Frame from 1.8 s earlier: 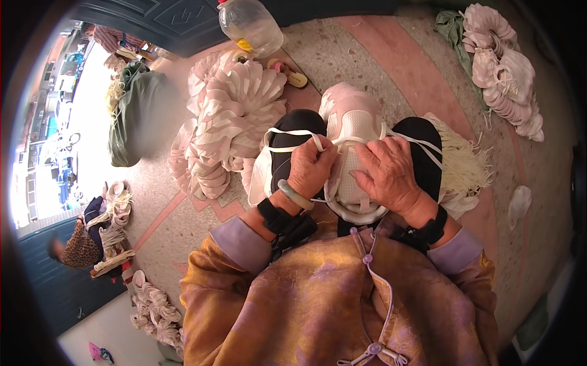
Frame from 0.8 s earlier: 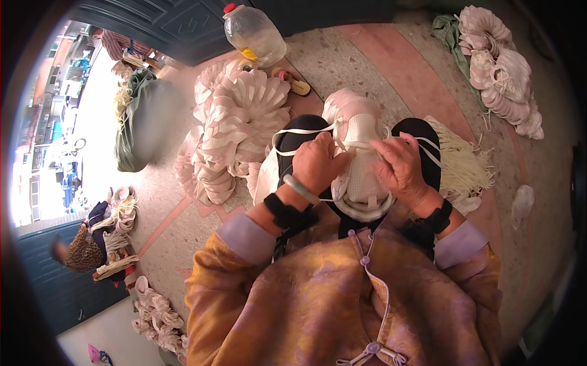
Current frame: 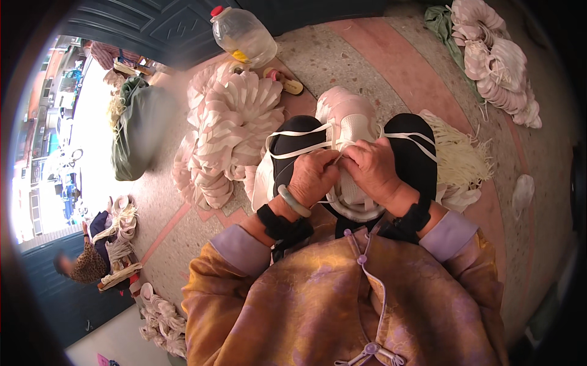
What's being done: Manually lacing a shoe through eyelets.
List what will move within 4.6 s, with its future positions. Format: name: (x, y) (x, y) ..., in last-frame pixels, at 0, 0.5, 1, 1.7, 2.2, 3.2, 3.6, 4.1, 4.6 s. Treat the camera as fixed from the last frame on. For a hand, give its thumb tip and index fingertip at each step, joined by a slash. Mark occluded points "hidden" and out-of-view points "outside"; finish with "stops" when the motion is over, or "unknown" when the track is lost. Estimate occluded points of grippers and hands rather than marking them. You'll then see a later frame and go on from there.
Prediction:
white flat shoelace: (343, 145) (355, 152) (352, 154) (357, 156) (356, 156) (377, 157) (380, 156) (346, 159) (352, 156)
left hand: (335, 167)/(341, 154) (335, 169)/(340, 153) (329, 138)/(323, 130) (344, 152)/(342, 147) (339, 134)/(345, 143) (365, 162)/(365, 156) (368, 161)/(368, 157) (199, 209)/(195, 205) (314, 165)/(313, 154)
right hand: (346, 160)/(350, 157) (472, 199)/(473, 200) (445, 184)/(447, 181) (389, 175)/(388, 165) (446, 192)/(446, 194) (385, 171)/(381, 150) (381, 170)/(378, 148) (379, 174)/(388, 140) (380, 145)/(377, 146)

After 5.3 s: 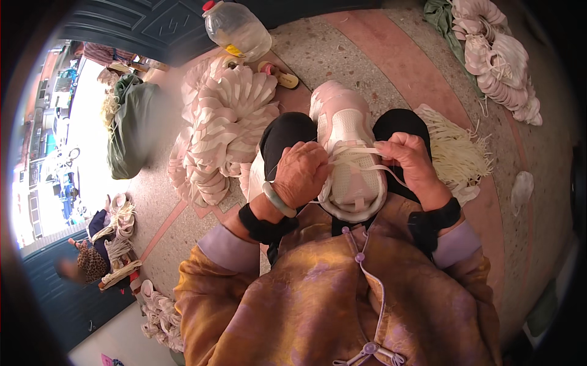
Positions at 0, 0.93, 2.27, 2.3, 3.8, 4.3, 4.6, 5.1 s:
white flat shoelace: (349, 154) (350, 158) (350, 161) (351, 161) (344, 160) (338, 160) (337, 161) (350, 160)
left hand: (329, 167)/(322, 166) (255, 212)/(254, 215) (211, 182)/(214, 178) (212, 182)/(214, 179) (226, 179)/(228, 176) (213, 185)/(213, 183) (197, 198)/(197, 197) (154, 208)/(154, 205)
right hand: (376, 147)/(391, 160) (372, 152)/(374, 151) (378, 155)/(376, 151) (382, 155)/(379, 153) (371, 152)/(375, 153) (439, 116)/(445, 121) (410, 164)/(412, 155) (478, 182)/(477, 177)

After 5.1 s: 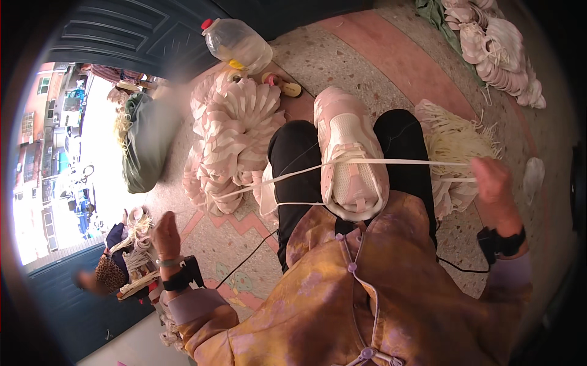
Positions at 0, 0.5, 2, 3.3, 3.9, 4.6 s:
white flat shoelace: (347, 159) (347, 158) (352, 155) (350, 149) (346, 149) (350, 142)
left hand: (171, 215)/(171, 212) (143, 238)/(142, 233) (324, 163)/(326, 168) (328, 164)/(330, 168) (350, 187)/(337, 155) (343, 163)/(340, 151)
right hand: (479, 171)/(477, 165) (534, 181)/(534, 172) (381, 153)/(382, 157) (374, 185)/(391, 175) (377, 176)/(388, 153) (376, 166)/(390, 153)

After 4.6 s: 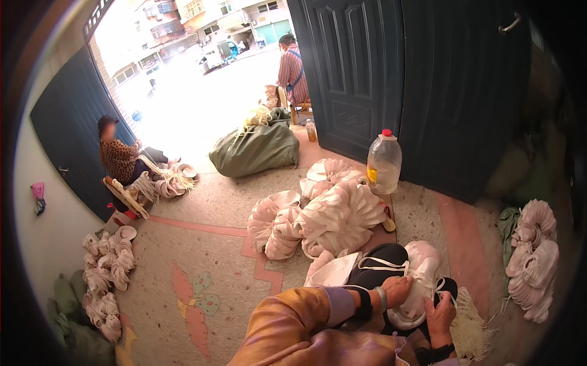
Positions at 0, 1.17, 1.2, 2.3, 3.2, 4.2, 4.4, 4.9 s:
left hand: (406, 288)/(408, 280) (401, 290)/(407, 280) (402, 290)/(408, 280) (404, 283)/(405, 279) (406, 282)/(409, 280) (406, 268)/(404, 275) (409, 258)/(411, 267) (409, 285)/(405, 282)
right hand: (427, 299)/(438, 297) (455, 327)/(456, 331) (465, 337)/(465, 341) (427, 311)/(434, 302) (424, 302)/(432, 289) (428, 306)/(431, 306) (428, 309)/(429, 311) (460, 333)/(462, 334)

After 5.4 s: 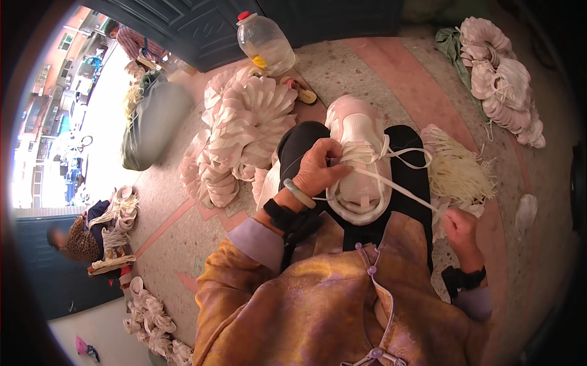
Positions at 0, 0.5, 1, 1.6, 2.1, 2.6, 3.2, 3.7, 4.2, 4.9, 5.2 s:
pale pink sneaker upper: (358, 160) (357, 156) (358, 158) (361, 158) (361, 158) (363, 156) (364, 153) (362, 155) (350, 141) (360, 146) (359, 142)
white flat shoelace: (360, 161) (376, 159) (379, 162) (380, 167) (358, 162) (365, 158) (364, 158) (364, 158) (352, 131) (361, 144) (363, 141)
left hand: (347, 169)/(338, 155) (364, 172)/(365, 168) (372, 169)/(370, 165) (361, 180)/(362, 177) (215, 190)/(212, 190) (337, 169)/(337, 162) (332, 174)/(328, 174) (335, 201)/(337, 179) (334, 172)/(325, 155) (323, 156)/(324, 157) (317, 153)/(319, 154)
right hand: (443, 220)/(446, 213) (373, 182)/(382, 153) (386, 175)/(384, 156) (389, 174)/(393, 148) (388, 174)/(394, 145) (392, 160)/(393, 157) (380, 168)/(387, 160) (381, 198)/(392, 159) (367, 164)/(378, 133) (382, 184)/(390, 162) (390, 150)/(396, 136)

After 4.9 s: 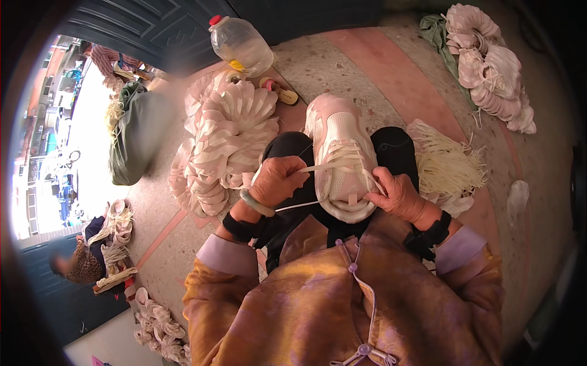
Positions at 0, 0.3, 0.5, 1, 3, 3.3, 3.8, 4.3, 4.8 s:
white flat shoelace: (343, 160) (344, 162) (323, 172) (355, 158) (334, 158) (336, 151) (350, 154) (346, 150) (347, 149)
left hand: (304, 176)/(306, 176) (297, 179)/(300, 179) (303, 178)/(305, 177) (335, 159)/(335, 162) (105, 182)/(106, 179) (238, 156)/(243, 156) (334, 172)/(333, 173) (335, 170)/(333, 167) (341, 172)/(342, 165)
right hand: (366, 197)/(374, 175) (372, 169)/(378, 153) (327, 164)/(324, 153) (526, 107)/(513, 85) (537, 154)/(534, 144) (485, 134)/(483, 128) (405, 157)/(401, 156) (368, 169)/(362, 164) (361, 168)/(360, 167)

